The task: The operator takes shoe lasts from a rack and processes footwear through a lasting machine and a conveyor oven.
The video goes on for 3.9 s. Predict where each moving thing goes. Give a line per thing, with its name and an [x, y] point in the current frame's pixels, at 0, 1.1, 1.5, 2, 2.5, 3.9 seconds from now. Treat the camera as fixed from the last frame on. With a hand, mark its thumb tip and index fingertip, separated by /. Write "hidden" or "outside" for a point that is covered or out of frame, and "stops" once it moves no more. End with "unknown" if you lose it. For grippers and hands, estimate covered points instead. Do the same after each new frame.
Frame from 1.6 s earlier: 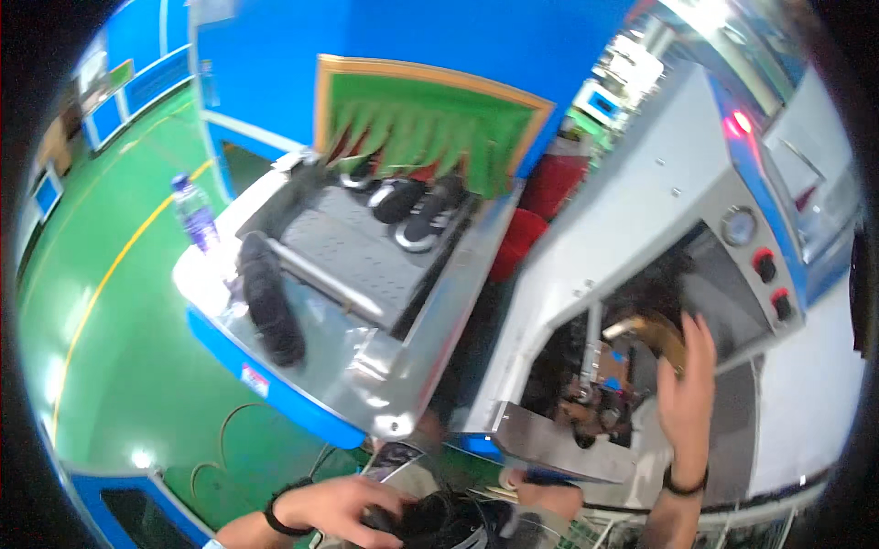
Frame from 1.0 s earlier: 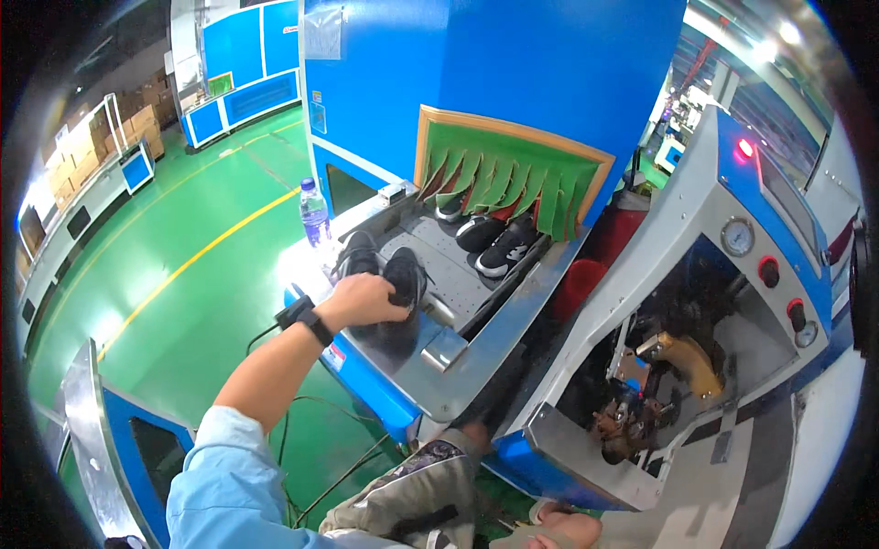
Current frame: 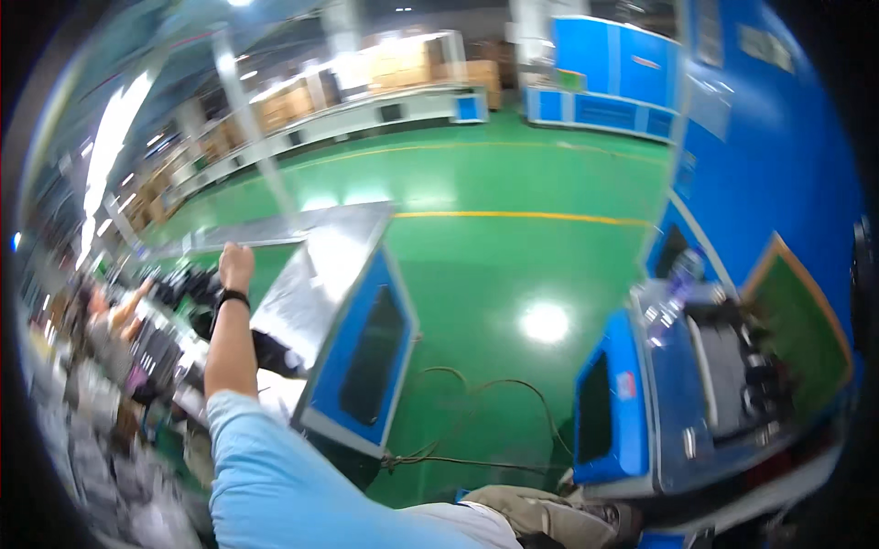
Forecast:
black sneaker with white logo: hidden [735, 380] outside outside hidden hidden
left hand: [224, 245]/[217, 248] [713, 368]/[712, 368] [663, 538]/outside outside outside outside

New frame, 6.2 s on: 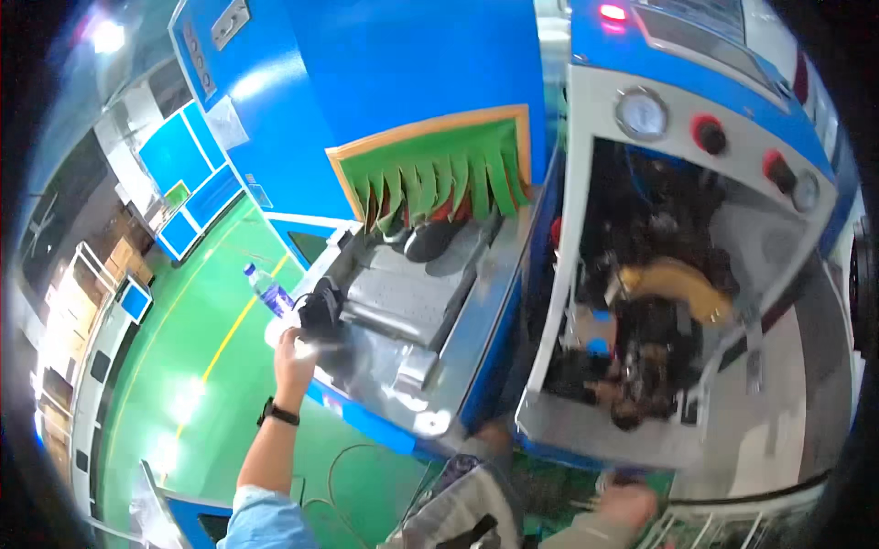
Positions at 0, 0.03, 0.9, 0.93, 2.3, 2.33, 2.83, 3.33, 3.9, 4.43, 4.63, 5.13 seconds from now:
black sneaker with white logo: [431, 240] [431, 240] [482, 363] [501, 397] [635, 509] [632, 509] [701, 403] [688, 368] [615, 475] [659, 475] [704, 416] [690, 355]
green shoe last: hidden hidden hidden hidden [595, 508] [593, 510] [672, 360] [635, 404] [598, 441] [644, 436] [676, 366] hidden
left hand: [316, 345]/[306, 335] [313, 343]/[302, 330] [426, 416]/[432, 404] [445, 457]/[444, 432] [572, 541]/[602, 503] [567, 542]/[594, 509] [606, 482]/[598, 503] [616, 422]/[612, 447] [590, 545]/[588, 548] [589, 548]/outside [606, 486]/[614, 488] [602, 420]/[604, 432]
right hand: [669, 547]/outside [666, 545]/outside [588, 523]/[615, 487] [584, 524]/[613, 479] [660, 539]/[663, 498] [655, 539]/[659, 498] [726, 387]/[764, 316] [681, 354]/[713, 286] [625, 491]/[652, 435] [661, 491]/[708, 423] [703, 418]/[759, 329] [682, 333]/[710, 273]

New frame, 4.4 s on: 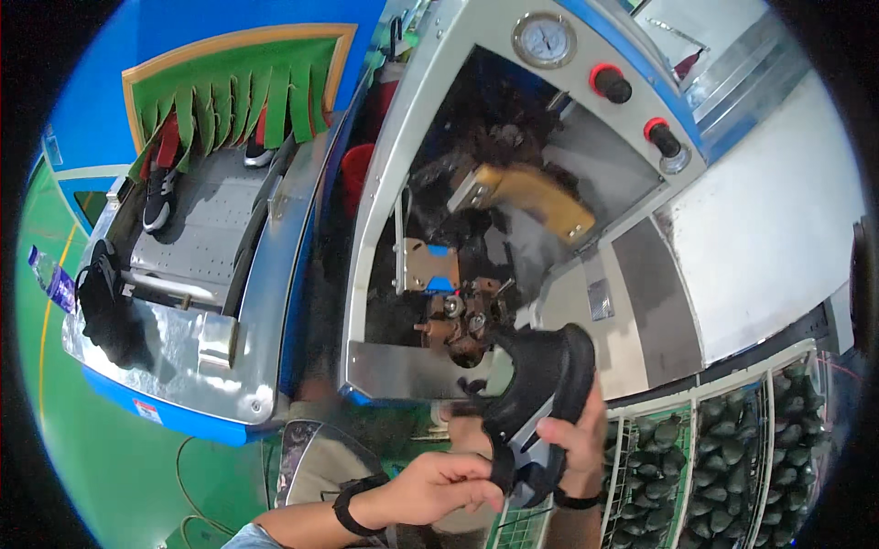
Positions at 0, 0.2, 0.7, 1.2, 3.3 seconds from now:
black sneaker with white logo: [538, 409] [579, 347] [545, 288] [556, 284] [435, 475]
green shoe last: [499, 371] [528, 297] hidden hidden hidden
left hand: [493, 495]/[498, 501] [480, 430]/[488, 430] [445, 361]/[450, 373] [470, 405]/[478, 423] [385, 521]/[383, 502]
right hand: [541, 422]/[564, 349] [577, 347]/[617, 262] [526, 263]/[549, 206] [556, 258]/[596, 186] outside

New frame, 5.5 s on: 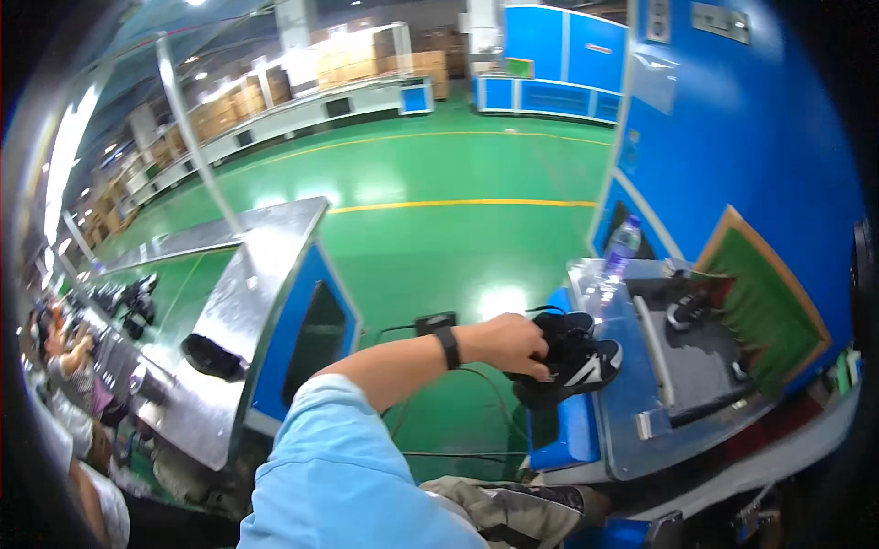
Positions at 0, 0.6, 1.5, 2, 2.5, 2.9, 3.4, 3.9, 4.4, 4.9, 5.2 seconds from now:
black sneaker with white logo: [560, 329] [178, 298] hidden hidden hidden hidden hidden hidden hidden hidden hidden
black sneaker with white logo: [743, 368] hidden hidden hidden hidden outside outside hidden hidden hidden outside
left hand: [544, 376]/[529, 359] [206, 238]/[202, 245] unknown

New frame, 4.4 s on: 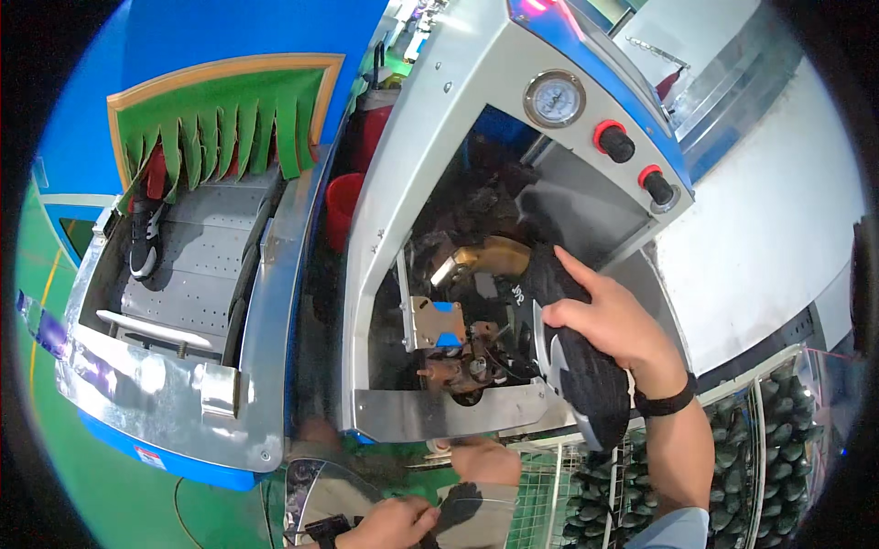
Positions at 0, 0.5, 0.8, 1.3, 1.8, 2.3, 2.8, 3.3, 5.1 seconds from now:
black sneaker with white logo: [574, 346] [501, 342] [459, 448] [507, 506] [569, 374] [540, 336] [559, 336] [496, 518] [173, 376]
green shoe last: hidden hidden hidden [474, 469] [523, 345] [517, 311] [510, 280] [524, 358] hidden
left hand: [441, 512]/[429, 515] [410, 466]/[408, 483] [388, 466]/[389, 457] [458, 522]/[451, 512] [497, 442]/[499, 425] [474, 412]/[482, 406] [487, 474]/[487, 482] [448, 485]/[476, 490] [104, 442]/[105, 403]
right hand: [554, 317]/[564, 257] [496, 391]/[535, 315] [481, 487]/[496, 427] [533, 509]/[523, 470] [581, 377]/[601, 299] [520, 308]/[547, 251] [551, 337]/[598, 263] outside/[559, 517] outside

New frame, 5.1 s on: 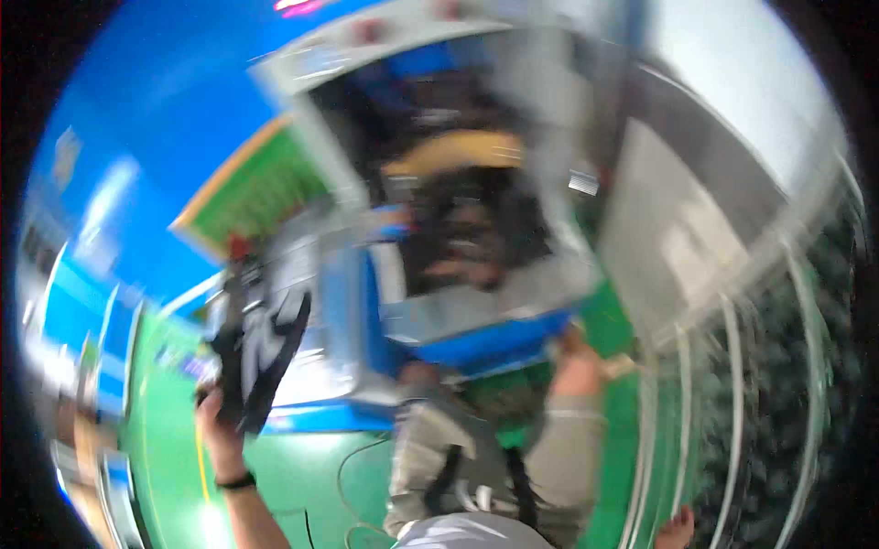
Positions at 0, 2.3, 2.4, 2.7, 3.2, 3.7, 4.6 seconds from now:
black sneaker with white logo: [264, 350] [242, 368] stops
black sneaker with white logo: hidden [432, 421] [476, 440] [551, 424] [579, 200] [550, 205] [556, 414]
green shoe last: hidden hidden hidden [511, 388] [461, 192] [472, 203] [491, 224]
left hand: [213, 396]/[215, 376] [430, 507]/[420, 414] [457, 501]/[448, 428] [487, 459]/[487, 456] [464, 323]/[474, 339] [453, 290]/[467, 300] [438, 369]/[506, 388]
right hand: [685, 505]/[680, 494] [460, 495]/[521, 397] [489, 487]/[521, 402] [561, 420]/[529, 410] [492, 200]/[494, 127] [475, 193]/[470, 121] [540, 465]/[536, 411]

